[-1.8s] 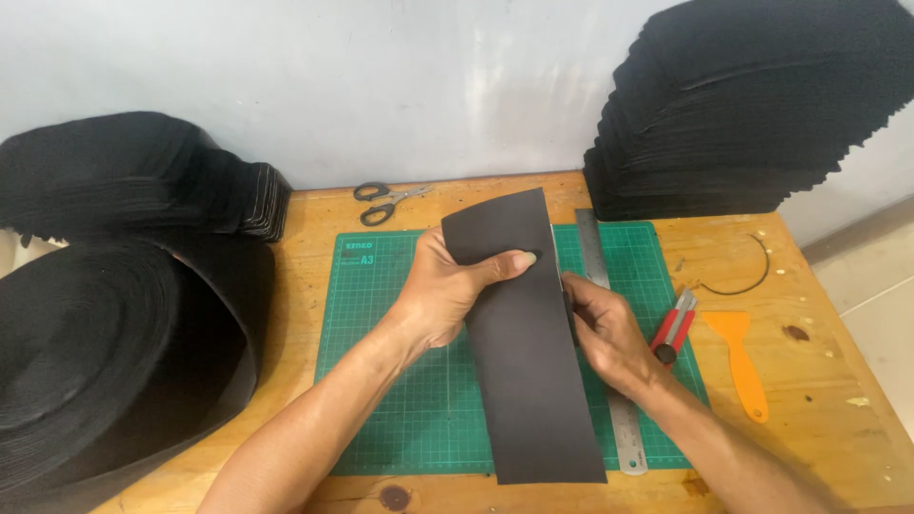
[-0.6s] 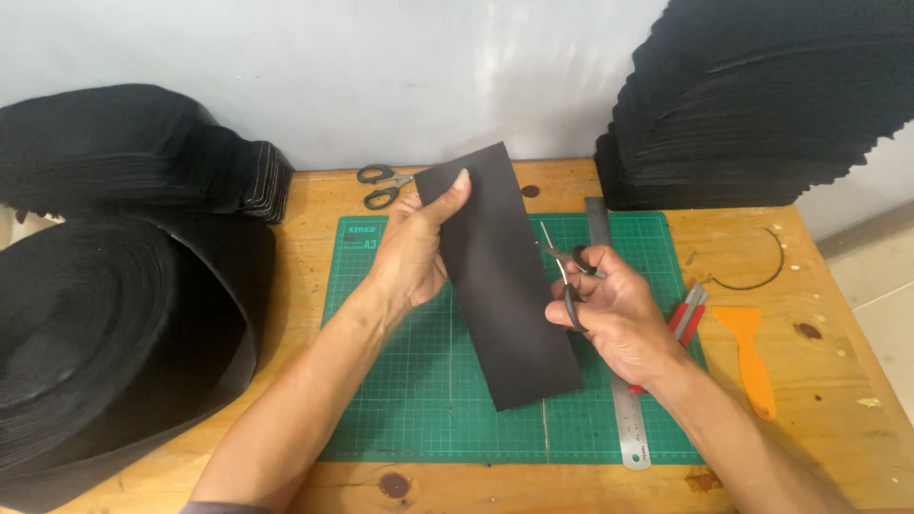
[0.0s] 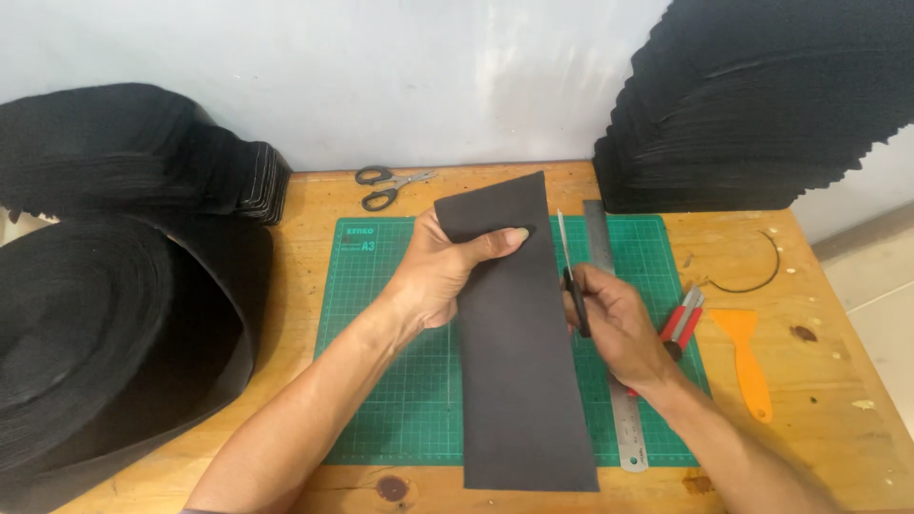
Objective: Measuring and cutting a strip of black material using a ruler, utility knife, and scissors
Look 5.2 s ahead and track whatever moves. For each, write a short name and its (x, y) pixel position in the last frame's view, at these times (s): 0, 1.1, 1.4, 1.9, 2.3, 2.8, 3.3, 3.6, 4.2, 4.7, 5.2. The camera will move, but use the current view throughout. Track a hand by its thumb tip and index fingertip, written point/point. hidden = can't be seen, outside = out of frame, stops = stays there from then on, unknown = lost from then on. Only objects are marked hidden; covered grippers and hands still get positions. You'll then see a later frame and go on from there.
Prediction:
black rectangular strip of material: (517, 331) (491, 275) (491, 275) (420, 292) (522, 269) (544, 219) (537, 216) (557, 314) (533, 327) (527, 333) (520, 312)
black-handled scissors: (570, 274) (683, 224) (687, 223) (586, 256) (638, 235) (697, 203) (690, 202) (681, 210) (629, 240) (614, 242) (561, 280)
left hand: (525, 233)/(512, 216) (437, 185)/(437, 174) (434, 185)/(435, 176) (463, 208)/(473, 186) (525, 269)/(549, 257) (459, 202)/(448, 191) (458, 196)/(448, 182) (407, 181)/(486, 283) (541, 253)/(501, 190) (540, 256)/(523, 234) (517, 236)/(504, 213)
right hand: (553, 294)/(564, 312) (645, 237)/(648, 222) (646, 235)/(649, 225) (560, 291)/(589, 257) (603, 272)/(649, 241) (659, 234)/(718, 213) (647, 231)/(696, 210) (638, 244)/(683, 211) (590, 270)/(617, 234) (590, 268)/(581, 256) (547, 303)/(542, 314)

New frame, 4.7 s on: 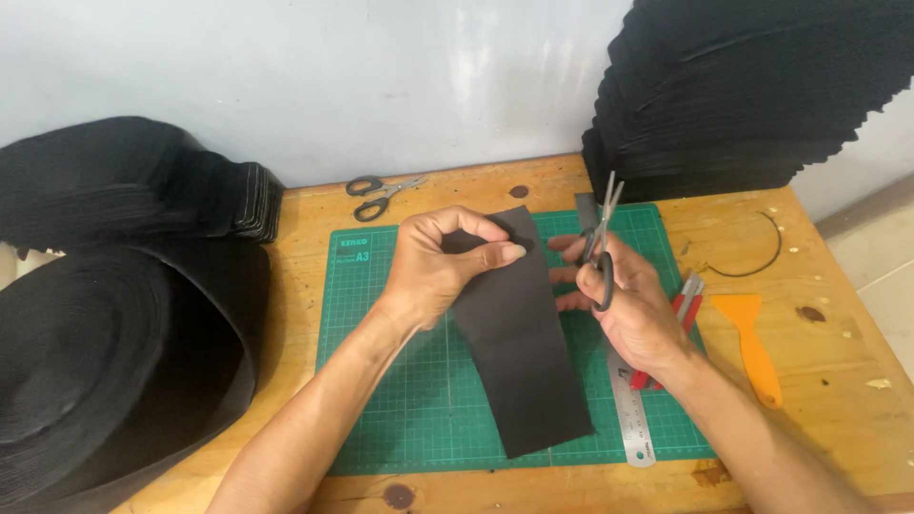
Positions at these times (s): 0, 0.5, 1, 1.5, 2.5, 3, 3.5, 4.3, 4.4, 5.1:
black rectangular strip of material: (517, 336) (507, 315) (501, 313) (500, 292) (503, 302) stops
black-handled scissors: (600, 237) (550, 279) (561, 278) (577, 264) (546, 277) stops
left hand: (524, 257)/(507, 236) (499, 239)/(484, 217) (498, 224)/(427, 150) (510, 226)/(489, 215) (505, 229)/(484, 221) (507, 230)/(488, 225) (509, 231)/(489, 227) (506, 231)/(489, 226) (509, 232)/(492, 227) (513, 237)/(493, 233)
right hand: (576, 265)/(569, 253) (537, 303)/(533, 314) (530, 319)/(547, 292) (561, 276)/(558, 288) (537, 298)/(536, 317) (529, 300)/(529, 322) (531, 293)/(529, 314) (541, 301)/(546, 324) stops

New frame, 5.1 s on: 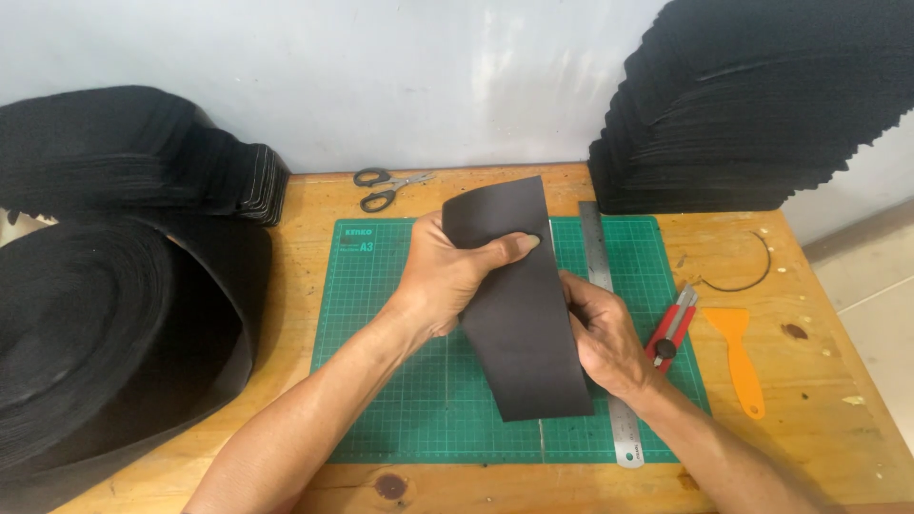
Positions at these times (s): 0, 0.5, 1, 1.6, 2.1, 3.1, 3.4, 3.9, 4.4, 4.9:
black-handled scissors: (558, 274) (562, 274) (563, 274) (563, 274) (562, 274) (566, 275) (566, 278) (599, 269) (582, 273) (555, 272)
right hand: (547, 298)/(554, 323) (547, 297)/(554, 322) (545, 291)/(553, 320) (549, 300)/(558, 327) (547, 300)/(558, 326) (548, 302)/(563, 329) (550, 300)/(560, 324) (549, 311)/(567, 274) (570, 280)/(554, 290) (543, 307)/(532, 319)

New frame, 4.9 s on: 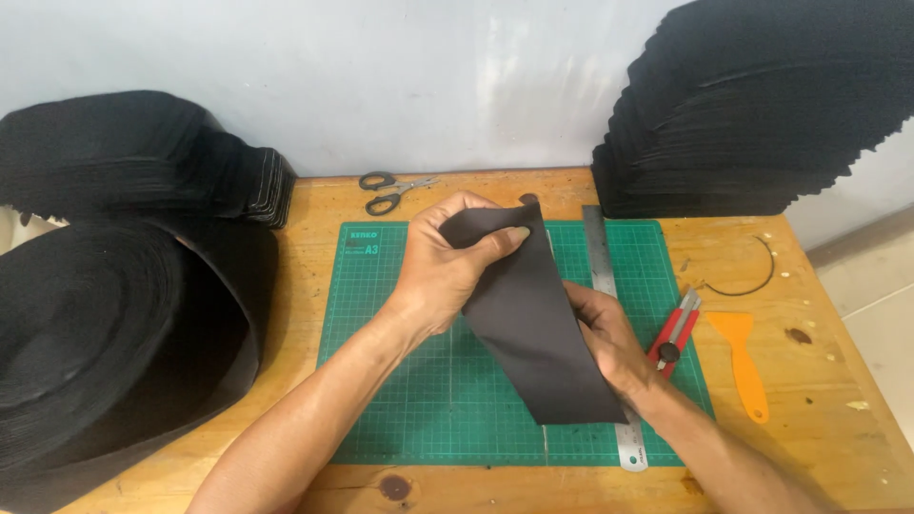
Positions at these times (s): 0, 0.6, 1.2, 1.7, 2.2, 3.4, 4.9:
black-handled scissors: (558, 274) (559, 278) (559, 279) (558, 279) (555, 280) (553, 273) (623, 244)
left hand: (522, 231)/(506, 222) (530, 240)/(515, 225) (530, 244)/(515, 232) (532, 245)/(517, 233) (529, 242)/(511, 233) (527, 240)/(511, 232) (510, 216)/(497, 226)
right hand: (546, 309)/(535, 320) (552, 305)/(563, 329) (548, 302)/(547, 326) (545, 302)/(548, 328) (540, 301)/(545, 331) (536, 307)/(545, 340) (640, 264)/(572, 276)

